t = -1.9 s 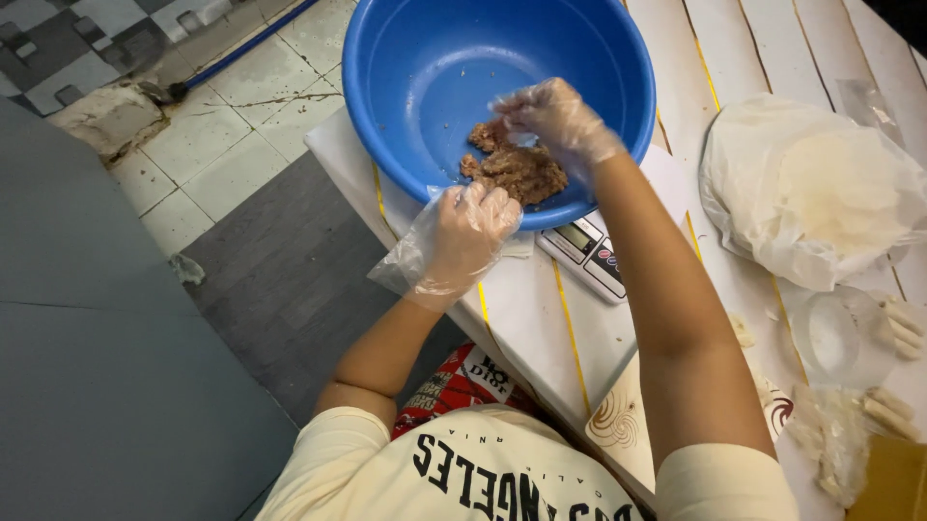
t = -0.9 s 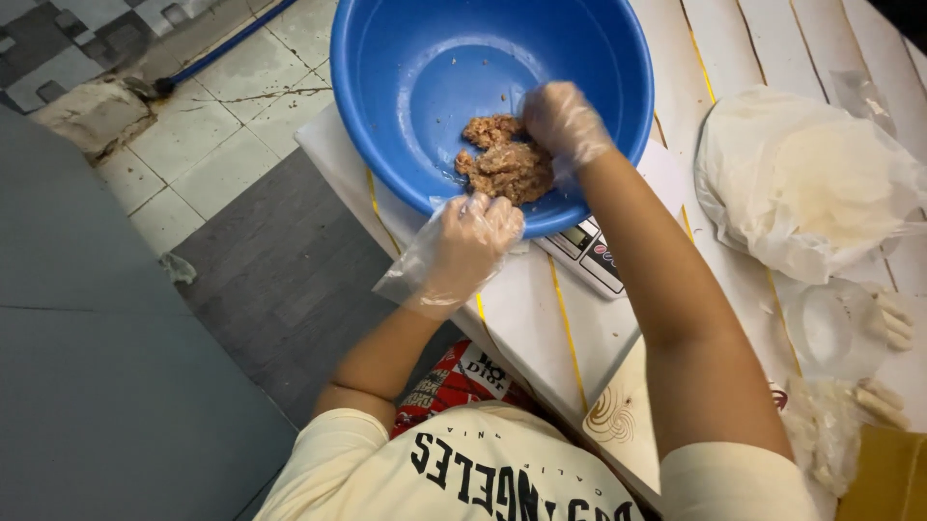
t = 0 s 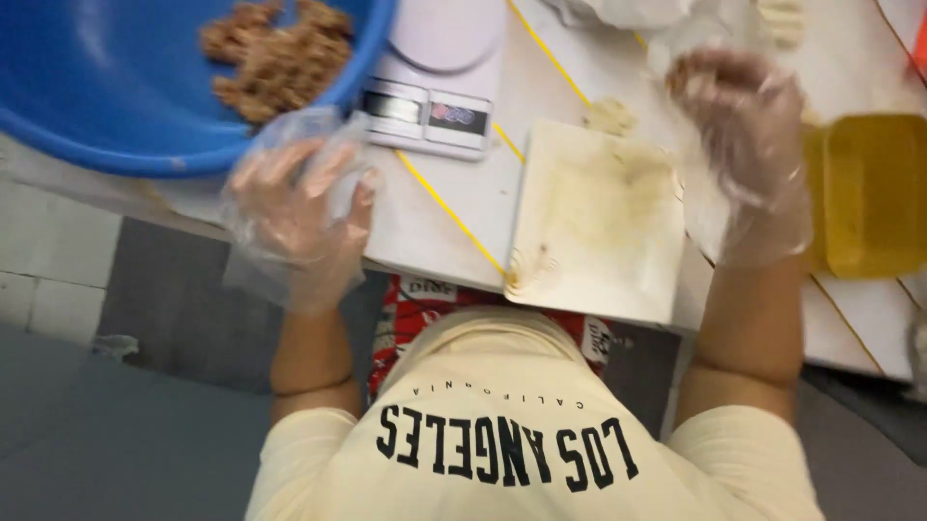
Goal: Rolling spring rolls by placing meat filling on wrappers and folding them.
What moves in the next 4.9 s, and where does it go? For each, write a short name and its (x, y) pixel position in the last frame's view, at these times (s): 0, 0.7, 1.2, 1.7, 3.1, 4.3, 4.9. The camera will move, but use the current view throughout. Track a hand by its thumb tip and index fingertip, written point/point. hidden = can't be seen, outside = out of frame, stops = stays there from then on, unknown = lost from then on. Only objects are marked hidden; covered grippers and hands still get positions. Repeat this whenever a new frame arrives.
blue plastic basin: (167, 61) (167, 61) (167, 61) (167, 61) (167, 61) outside outside
portion of meat filling: (678, 78) (623, 227) (601, 231) stops
left hand: (368, 169)/(349, 143) (566, 226)/(573, 216) (573, 223)/(563, 228) (579, 222)/(568, 225) (558, 185)/(570, 162) (101, 115)/outside (93, 107)/outside
right hand: (688, 90)/(689, 63) (615, 246)/(617, 228) (599, 238)/(604, 231) (614, 240)/(608, 225) (674, 212)/(689, 192) outside outside

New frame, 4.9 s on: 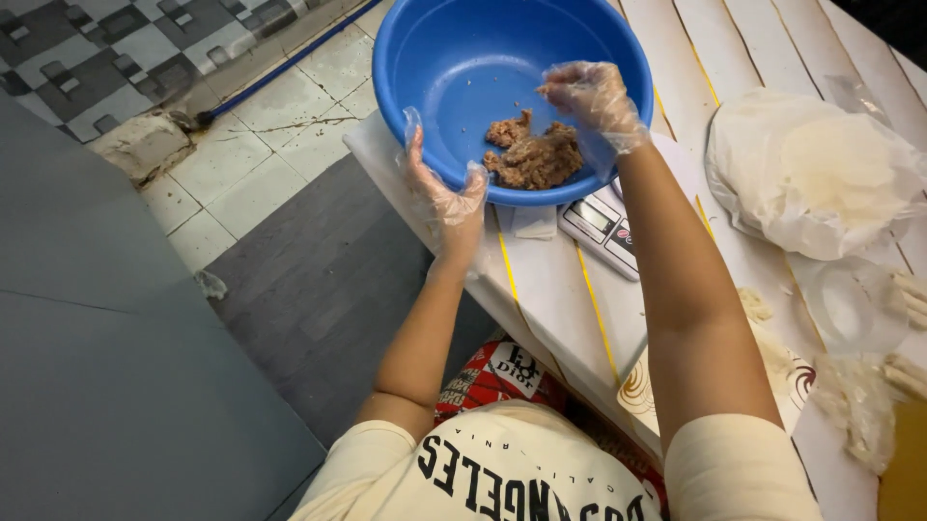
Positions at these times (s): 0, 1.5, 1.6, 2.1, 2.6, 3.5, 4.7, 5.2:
blue plastic basin: (511, 87) (445, 169) stops
portion of meat filling: (737, 385) (737, 385) (737, 385) (715, 390) (698, 393) (707, 404) (720, 410) (711, 405)
small pinch of meat filling: (545, 90) (717, 247) (740, 293) (733, 389) hidden hidden hidden hidden
left hand: (470, 161)/(417, 136) (476, 217)/(442, 215) (519, 241)/(498, 233) (738, 374)/(737, 366) (676, 396)/(676, 381) (685, 408)/(685, 395) (698, 398)/(700, 393) (695, 401)/(696, 394)
right hand: (542, 92)/(542, 82) (728, 246)/(726, 236) (755, 292)/(747, 280) (714, 397)/(715, 393) (740, 398)/(731, 400) (723, 410)/(731, 400) (741, 417)/(744, 415) (722, 409)/(724, 408)

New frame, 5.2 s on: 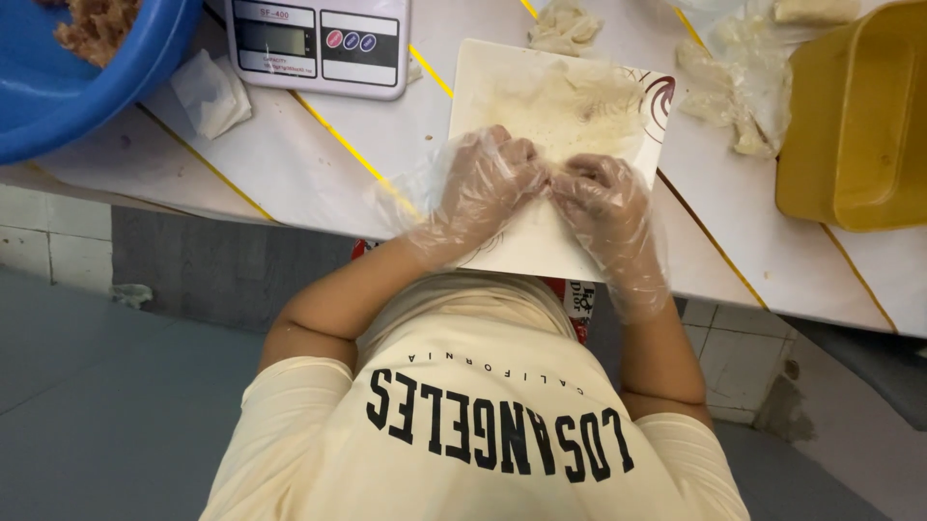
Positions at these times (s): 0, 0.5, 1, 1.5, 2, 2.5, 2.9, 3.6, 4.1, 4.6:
left hand: (536, 184)/(530, 179) (517, 180)/(514, 172) (542, 182)/(534, 183) (538, 178)/(529, 179) (546, 179)/(540, 176) (521, 181)/(520, 176) (535, 187)/(535, 183) (547, 187)/(542, 179) (531, 193)/(527, 184) (530, 188)/(527, 183)
right hand: (556, 185)/(554, 187) (547, 186)/(548, 180) (564, 184)/(566, 180) (578, 182)/(578, 172) (559, 190)/(558, 181) (553, 192)/(552, 186) (553, 194)/(555, 187) (560, 191)/(558, 182) (552, 191)/(558, 183) (548, 192)/(550, 182)

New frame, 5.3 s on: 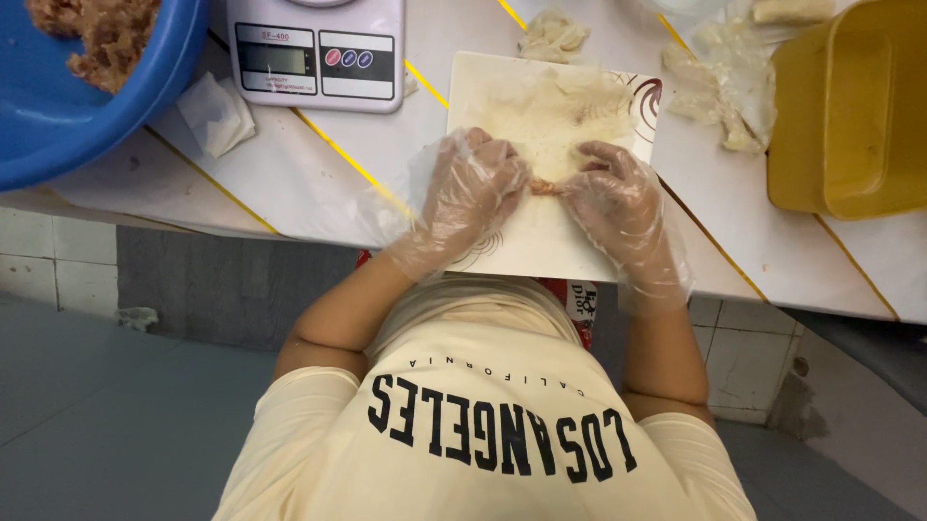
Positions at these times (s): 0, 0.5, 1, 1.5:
left hand: (506, 178)/(505, 181) (457, 116)/(463, 102) (447, 137)/(454, 116) (479, 152)/(482, 138)
right hand: (562, 190)/(566, 186) (559, 164)/(574, 146) (480, 157)/(490, 167) (533, 171)/(536, 132)

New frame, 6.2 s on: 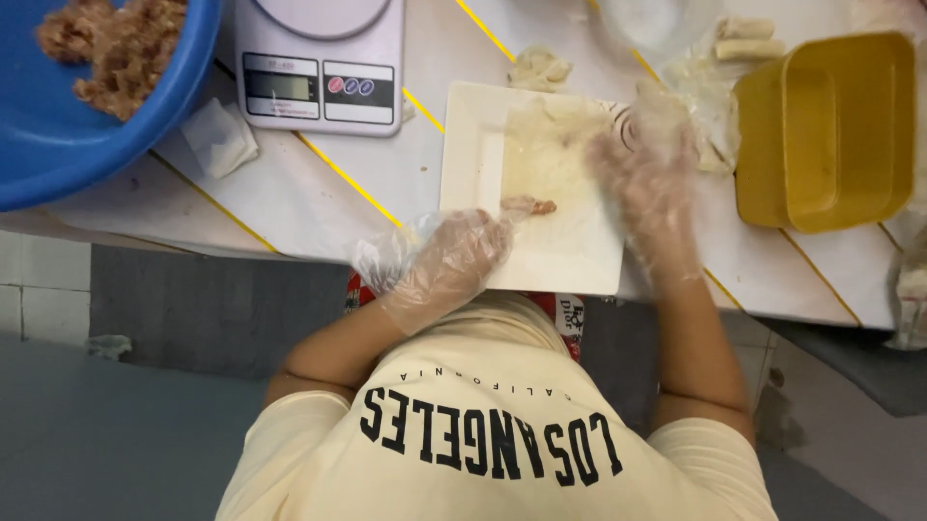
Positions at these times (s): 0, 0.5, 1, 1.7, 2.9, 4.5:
thin spring roll wrapper: (558, 171) (558, 171) (554, 165) (553, 158) (523, 158) (532, 148)
left hand: (480, 219)/(496, 216) (609, 121)/(582, 136) (631, 112)/(613, 97) (543, 76)/(578, 47) (558, 104)/(563, 73) (502, 117)/(506, 113)
right hand: (648, 155)/(609, 143) (623, 180)/(625, 157) (641, 193)/(637, 171) (599, 176)/(618, 149) (524, 211)/(529, 187) (554, 183)/(553, 180)

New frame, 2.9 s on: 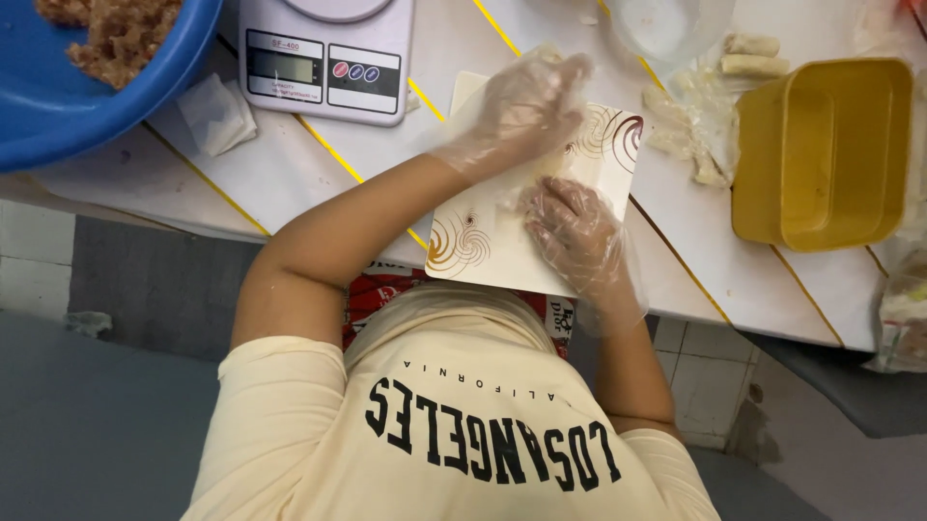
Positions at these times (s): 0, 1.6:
left hand: (572, 111)/(580, 81) (514, 119)/(519, 116)
right hand: (531, 216)/(538, 193) (563, 190)/(562, 187)

